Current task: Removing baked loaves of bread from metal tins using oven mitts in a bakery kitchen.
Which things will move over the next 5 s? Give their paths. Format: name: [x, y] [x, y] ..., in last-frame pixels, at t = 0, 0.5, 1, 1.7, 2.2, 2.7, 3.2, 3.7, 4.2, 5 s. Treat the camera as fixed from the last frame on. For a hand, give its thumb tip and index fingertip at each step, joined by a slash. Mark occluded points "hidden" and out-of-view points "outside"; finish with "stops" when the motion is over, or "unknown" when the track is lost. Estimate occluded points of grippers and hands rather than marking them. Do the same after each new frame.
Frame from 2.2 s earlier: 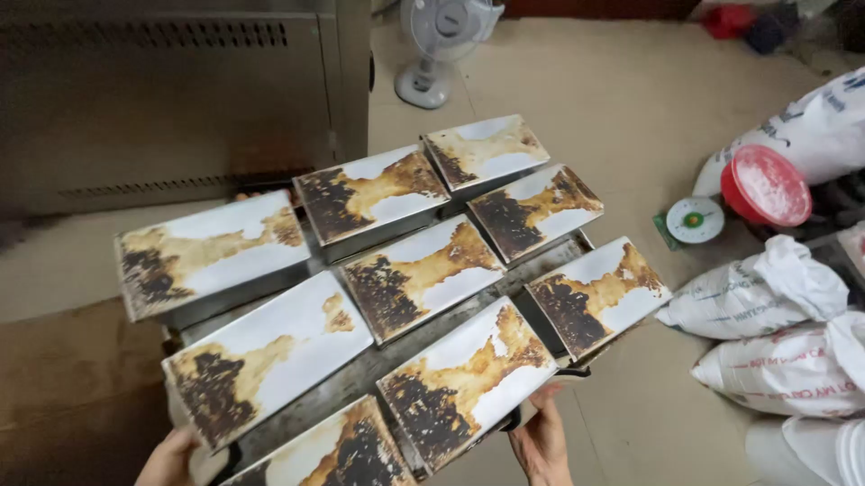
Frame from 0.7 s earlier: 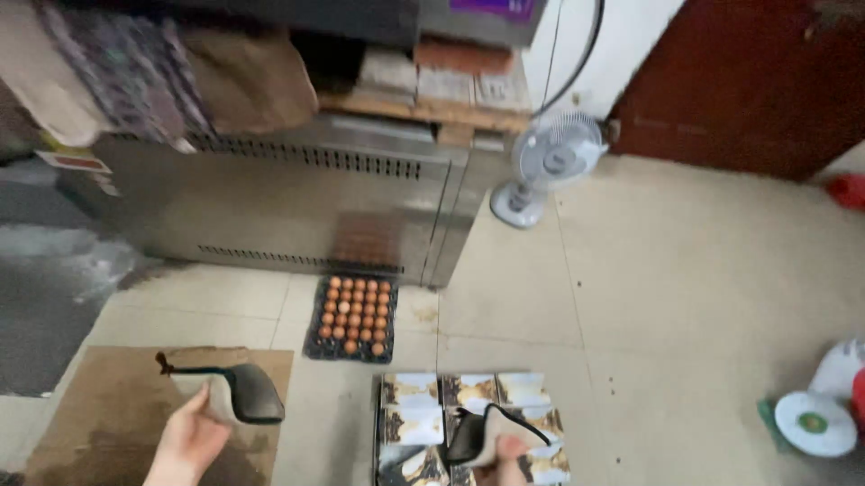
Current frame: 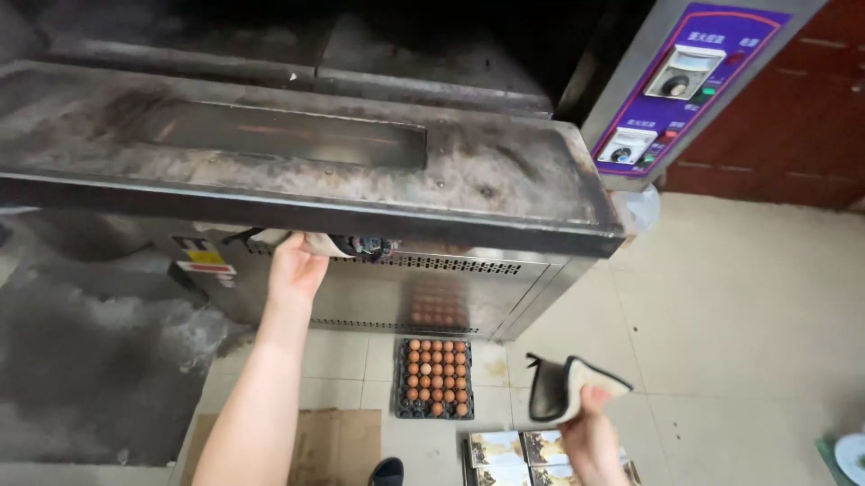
beige pot holder with black trim: [291, 240] [150, 88] [310, 358] outside outside outside outside outside outside outside
beige pot holder with red print: [570, 387] [567, 435] outside outside outside outside outside outside outside outside
steel oven door: [297, 155] [297, 109] hidden hidden hidden hidden hidden hidden hidden hidden
left hand: [301, 222]/[308, 211] [139, 82]/[141, 69] [287, 364]/[298, 355] outside outside outside outside unknown
right hand: [591, 391]/[587, 379] [587, 437]/[584, 426] outside outside outside outside outside outside outside outside

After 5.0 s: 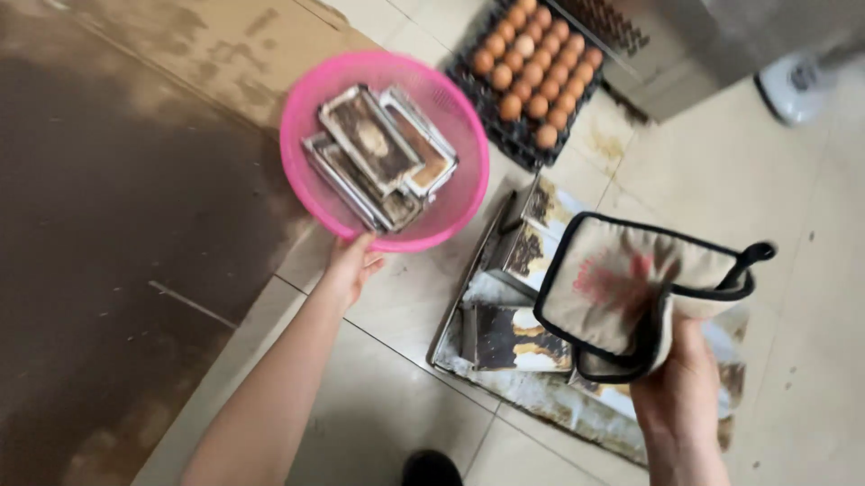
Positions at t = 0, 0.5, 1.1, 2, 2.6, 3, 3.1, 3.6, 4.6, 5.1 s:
beige pot holder with black trim: [632, 344] [406, 266] [367, 322] [484, 325] [451, 298] outside outside [13, 296] outside [68, 422]
beige pot holder with red print: [629, 286] [434, 262] [529, 227] [556, 197] [613, 156] outside outside [228, 180] outside [210, 223]
pink plastic basket: [385, 151] [404, 108] stops
metal loaf tin: [514, 337] [514, 337] [514, 337] [505, 318] [485, 285] [51, 139] outside [84, 287] outside outside
metal loaf tin: [524, 257] [524, 257] [524, 257] [524, 271] [536, 238] [201, 67] [76, 85] [155, 236] outside outside
metal loaf tin: [551, 207] [551, 207] [551, 207] [543, 227] [583, 182] [331, 4] [215, 11] [209, 189] [131, 187] [131, 187]
scorched metal tin lid: [522, 337] [522, 337] [522, 337] [507, 316] [486, 285] [42, 135] outside [87, 287] outside [216, 193]
scorched metal tin lid: [532, 257] [532, 257] [532, 257] [524, 271] [536, 238] [201, 67] [75, 85] [154, 236] outside outside
scorched metal tin lid: [554, 207] [554, 207] [554, 207] [543, 227] [583, 182] [331, 4] [215, 11] [209, 189] [131, 187] [131, 187]
left hand: [371, 234]/[370, 233] [412, 282]/[408, 272] [357, 305]/[359, 327] [483, 319]/[481, 321] [444, 285]/[445, 292] outside outside [17, 280]/[29, 294] outside [48, 427]/[68, 416]
right hand: [679, 305]/[660, 295] [431, 280]/[435, 250] [545, 232]/[537, 228] [549, 189]/[554, 187] [604, 145]/[600, 152] outside outside [220, 171]/[240, 173] outside [232, 220]/[239, 205]

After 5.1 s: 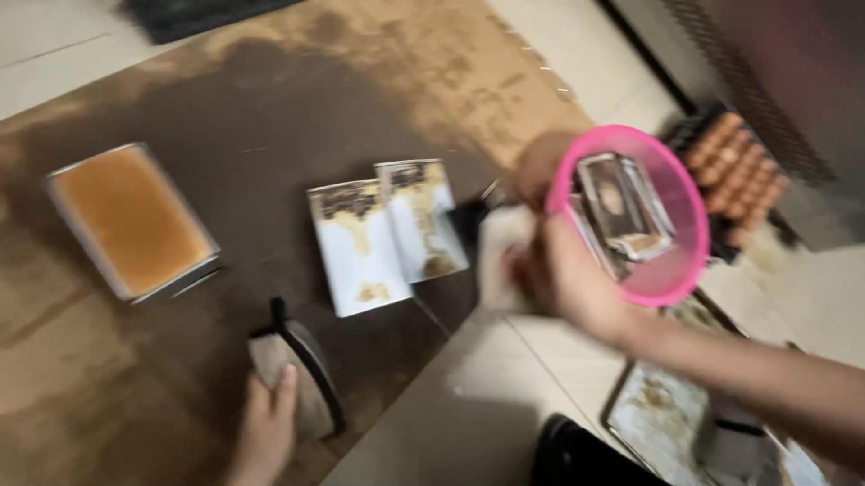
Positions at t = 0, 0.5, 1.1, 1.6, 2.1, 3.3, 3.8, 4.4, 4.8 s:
beige pot holder with black trim: [295, 371] [336, 271] [319, 263] [261, 131] [403, 360] [473, 126] [496, 293] [75, 120] [53, 189]
beige pot holder with red print: [503, 257] [523, 248] [478, 189] [340, 93] [441, 330] [521, 93] [531, 283] [618, 142] [494, 117]
metal loaf tin: [132, 223] [132, 223] [132, 223] [132, 223] [132, 223] [132, 223] [132, 223] [132, 223] [132, 196]
metal loaf tin: [358, 247] [406, 225] [360, 218] [289, 78] [358, 204] stops
metal loaf tin: [422, 219] [422, 219] [470, 136] [456, 133] [456, 133] [483, 69] [498, 139] [498, 139] [467, 132]
scorched metal tin lid: [480, 229] [650, 216] [650, 216] [650, 216] [650, 216] [650, 216] [650, 216] hidden hidden
scorched metal tin lid: [358, 247] [410, 224] [363, 214] [276, 41] [405, 303] [650, 191] [650, 191] [650, 191] hidden
scorched metal tin lid: [422, 219] [422, 219] [474, 131] [458, 128] [458, 128] [490, 46] [507, 245] hidden hidden
left hand: [290, 370]/[288, 365] [337, 253]/[323, 275] [315, 246]/[314, 258] [284, 139]/[252, 139] [395, 347]/[375, 356] [488, 113]/[455, 112] [494, 276]/[473, 274] [42, 108]/[62, 130] [29, 178]/[55, 178]
right hand: [523, 260]/[536, 251] [537, 239]/[549, 243] [471, 207]/[469, 196] [356, 85]/[359, 84] [446, 308]/[450, 312] [526, 100]/[524, 107] [545, 264]/[545, 264] [637, 121]/[639, 134] [493, 102]/[485, 113]

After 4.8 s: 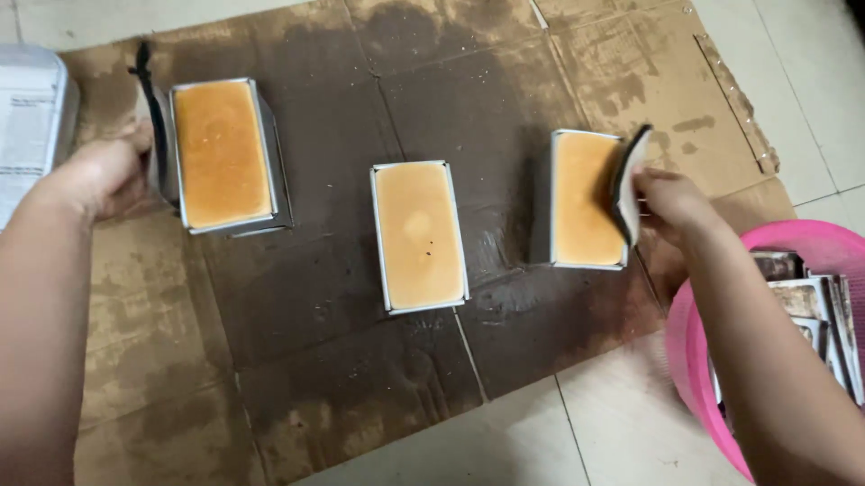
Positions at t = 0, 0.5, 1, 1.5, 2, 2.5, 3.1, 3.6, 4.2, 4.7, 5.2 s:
beige pot holder with black trim: [157, 135] [316, 264] [290, 254] [232, 76] [296, 187] outside outside outside outside outside [421, 309]
beige pot holder with red print: [629, 186] [588, 221] [595, 218] [520, 42] [574, 150] outside outside outside outside outside [705, 299]
metal loaf tin: [226, 155] [387, 245] [363, 242] [287, 48] [367, 93] stops
metal loaf tin: [419, 236] [476, 267] [458, 275] [380, 46] [448, 99] stops
metal loaf tin: [584, 200] [537, 210] [539, 215] [468, 32] [523, 105] stops
metal loaf tin: hidden hidden hidden hidden hidden hidden outside outside outside outside [461, 270]
metal loaf tin: hidden hidden hidden hidden hidden hidden outside outside outside outside [580, 347]
metal loaf tin: hidden hidden hidden hidden hidden hidden outside outside outside outside [675, 340]
scorched metal tin lid: hidden hidden hidden hidden hidden hidden outside outside outside outside [463, 273]
scorched metal tin lid: hidden hidden hidden hidden hidden hidden outside outside outside outside [583, 343]
scorched metal tin lid: hidden hidden hidden hidden hidden hidden outside outside outside outside [677, 336]
left hand: [139, 121]/[163, 124] [309, 246]/[332, 240] [286, 230]/[306, 219] [221, 51]/[233, 29] [272, 176]/[284, 158] outside outside outside outside outside [448, 311]/[429, 308]
right hand: [635, 169]/[620, 177] [592, 216]/[579, 205] [598, 215]/[578, 210] [513, 29]/[502, 16] [596, 153]/[587, 147] outside outside outside outside outside [736, 311]/[736, 316]

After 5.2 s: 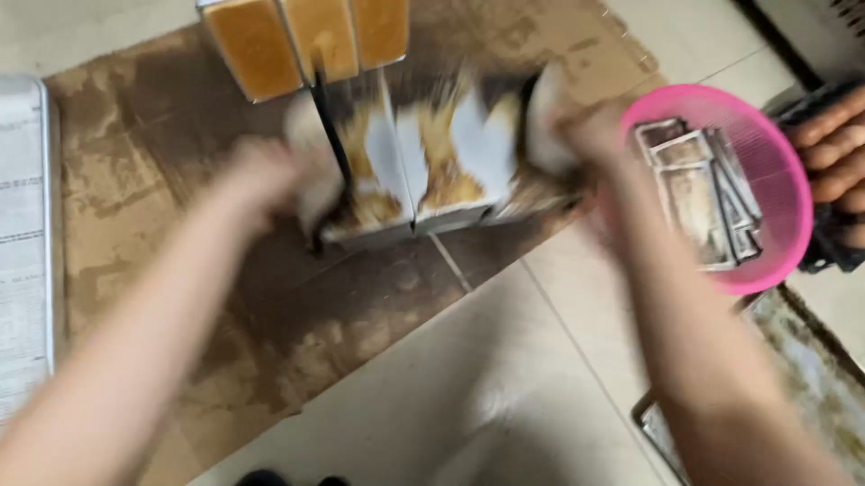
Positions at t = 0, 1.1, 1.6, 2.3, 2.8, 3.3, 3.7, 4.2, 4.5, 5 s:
beige pot holder with black trim: [315, 162] [177, 249] [296, 259] [350, 166] [324, 336] [401, 258] [435, 179] [451, 206] [427, 240] outside
beige pot holder with red print: [547, 121] [218, 213] [568, 213] [410, 159] [371, 317] [693, 196] [485, 174] [492, 214] [642, 230] [574, 112]
metal loaf tin: [362, 162] [184, 163] [140, 150] stops
metal loaf tin: [443, 151] [374, 159] [374, 159] [375, 157] [318, 140] stops
metal loaf tin: [520, 142] [467, 165] [467, 165] [467, 165] [467, 165] [467, 165] [464, 173] [467, 116] stops
scorched metal tin lid: [362, 159] [208, 214] [635, 169] [673, 151] [673, 151] [673, 151] [673, 151] [673, 151] [673, 151] hidden
scorched metal tin lid: [443, 146] [377, 158] [377, 158] [375, 157] [348, 282] [690, 183] [724, 153] stops
scorched metal tin lid: [520, 138] [469, 165] [469, 165] [469, 165] [469, 165] [469, 165] [458, 178] [460, 193] [599, 215] [687, 218]
left hand: [336, 154]/[325, 166] [190, 253]/[161, 240] [292, 253]/[292, 265] [349, 165]/[341, 168] [325, 319]/[312, 317] [406, 237]/[404, 257] [436, 171]/[415, 170] [456, 208]/[432, 196] [419, 236]/[385, 213] outside
right hand: [567, 120]/[573, 129] [233, 204]/[247, 198] [579, 214]/[598, 228] [401, 139]/[421, 144] [379, 307]/[396, 303] [702, 194]/[715, 196] [494, 153]/[500, 161] [505, 211]/[510, 212] [658, 226]/[666, 230] [588, 93]/[596, 99]

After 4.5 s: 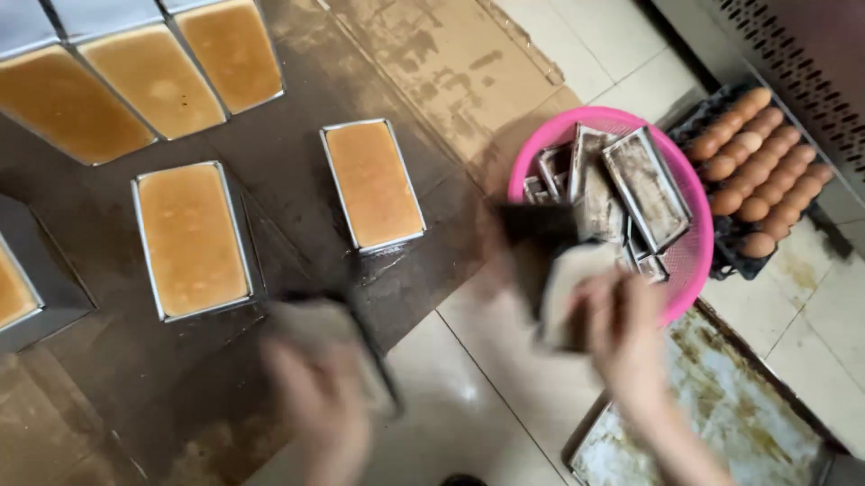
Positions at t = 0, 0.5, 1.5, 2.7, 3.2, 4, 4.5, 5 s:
beige pot holder with black trim: [335, 351] outside [103, 248] outside outside [676, 461] [672, 442] outside
beige pot holder with red print: [574, 294] [490, 160] [397, 94] outside outside outside outside [609, 286]
metal loaf tin: [27, 277] [27, 277] [179, 175] hidden hidden hidden hidden hidden
metal loaf tin: [196, 240] [196, 240] [245, 129] hidden hidden hidden hidden hidden
metal loaf tin: [373, 186] [373, 186] [330, 86] hidden hidden hidden hidden hidden
scorched metal tin lid: [541, 250] [630, 236] [630, 236] [630, 236] hidden hidden hidden hidden
left hand: [324, 350]/[281, 328] outside [72, 246]/[93, 217] outside outside [689, 458]/[673, 452] [687, 439]/[679, 431] outside
right hand: [590, 289]/[599, 292] [501, 141]/[511, 144] [396, 88]/[371, 83] outside outside outside outside [630, 263]/[610, 275]

